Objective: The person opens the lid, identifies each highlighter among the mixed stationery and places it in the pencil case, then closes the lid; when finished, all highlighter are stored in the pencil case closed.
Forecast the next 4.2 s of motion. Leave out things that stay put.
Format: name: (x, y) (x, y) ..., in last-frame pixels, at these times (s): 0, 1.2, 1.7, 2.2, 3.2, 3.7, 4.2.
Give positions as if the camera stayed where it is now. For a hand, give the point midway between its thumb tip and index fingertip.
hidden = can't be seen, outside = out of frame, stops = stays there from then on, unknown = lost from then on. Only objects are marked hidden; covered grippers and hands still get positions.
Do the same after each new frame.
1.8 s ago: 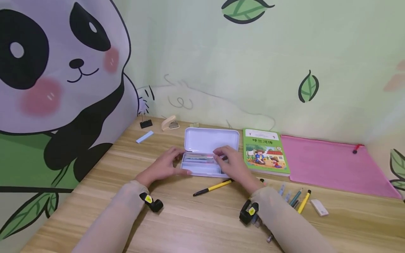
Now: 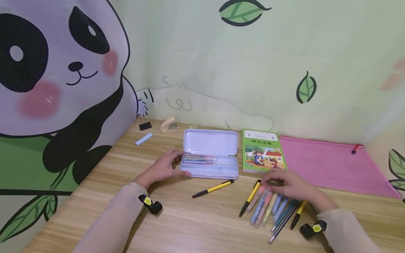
pink highlighter: (256, 199) (255, 201) (257, 197) (256, 185) (197, 152) (201, 156) (202, 155)
right hand: (257, 181) (257, 184) (258, 183) (262, 174) (206, 149) (210, 152) (212, 152)

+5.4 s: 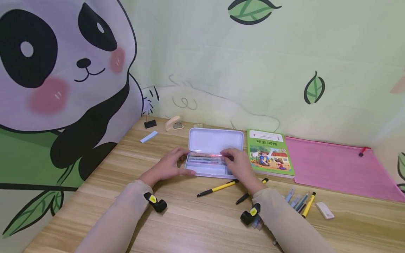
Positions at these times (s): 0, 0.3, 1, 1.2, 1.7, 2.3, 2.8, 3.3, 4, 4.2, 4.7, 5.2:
blue highlighter: (262, 212) (262, 212) (262, 212) (262, 212) (262, 212) (262, 212) (262, 212) (262, 213) (256, 202) (255, 200) (258, 190) (261, 168)
right hand: (218, 153) (218, 153) (218, 153) (218, 153) (216, 147) (257, 171) (263, 188) (262, 190) (260, 189) (261, 184) (265, 176) (270, 163)

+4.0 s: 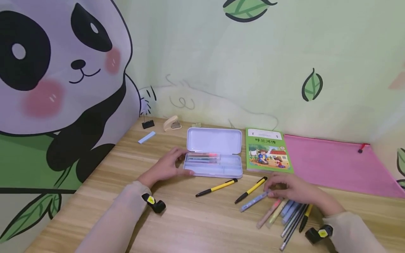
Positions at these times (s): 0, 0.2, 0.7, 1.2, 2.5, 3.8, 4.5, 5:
blue highlighter: (255, 201) (254, 199) (257, 189) (260, 167) (207, 158) (205, 160) stops
right hand: (259, 188) (260, 183) (264, 174) (268, 161) (219, 156) (216, 159) stops

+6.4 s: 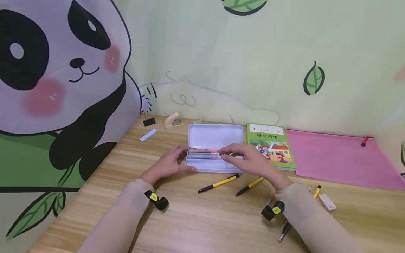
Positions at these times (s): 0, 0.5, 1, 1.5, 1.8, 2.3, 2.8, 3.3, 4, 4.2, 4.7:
pink highlighter: hidden (269, 200) (269, 200) (268, 202) (267, 201) (265, 197) (265, 191) (250, 157) (205, 150) stops
right hand: (217, 153) (248, 165) (268, 180) (267, 183) (268, 183) (268, 183) (270, 179) (260, 155) (217, 146) (216, 148) (215, 149)

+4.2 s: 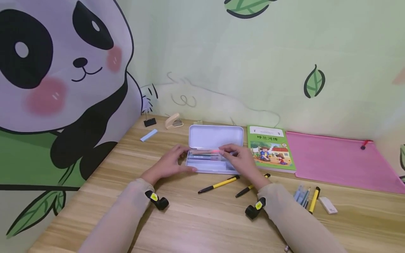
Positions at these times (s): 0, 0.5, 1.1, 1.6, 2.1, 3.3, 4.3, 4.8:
pale yellow highlighter: (283, 208) (283, 208) (283, 208) (283, 208) (283, 208) (283, 208) (274, 201) (270, 192)
right hand: (216, 149) (216, 150) (217, 152) (217, 152) (217, 151) (261, 166) (273, 192) (274, 183)

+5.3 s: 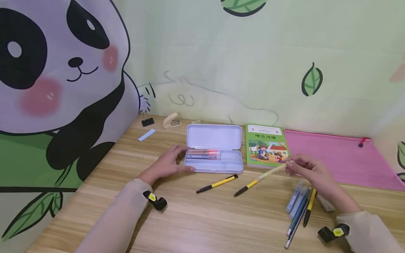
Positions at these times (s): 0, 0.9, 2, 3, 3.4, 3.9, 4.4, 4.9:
pale yellow highlighter: (273, 171) (225, 152) (205, 163) stops
right hand: (278, 161) (231, 155) (215, 162) (215, 161) (215, 161) (216, 159) (262, 173) (288, 183)

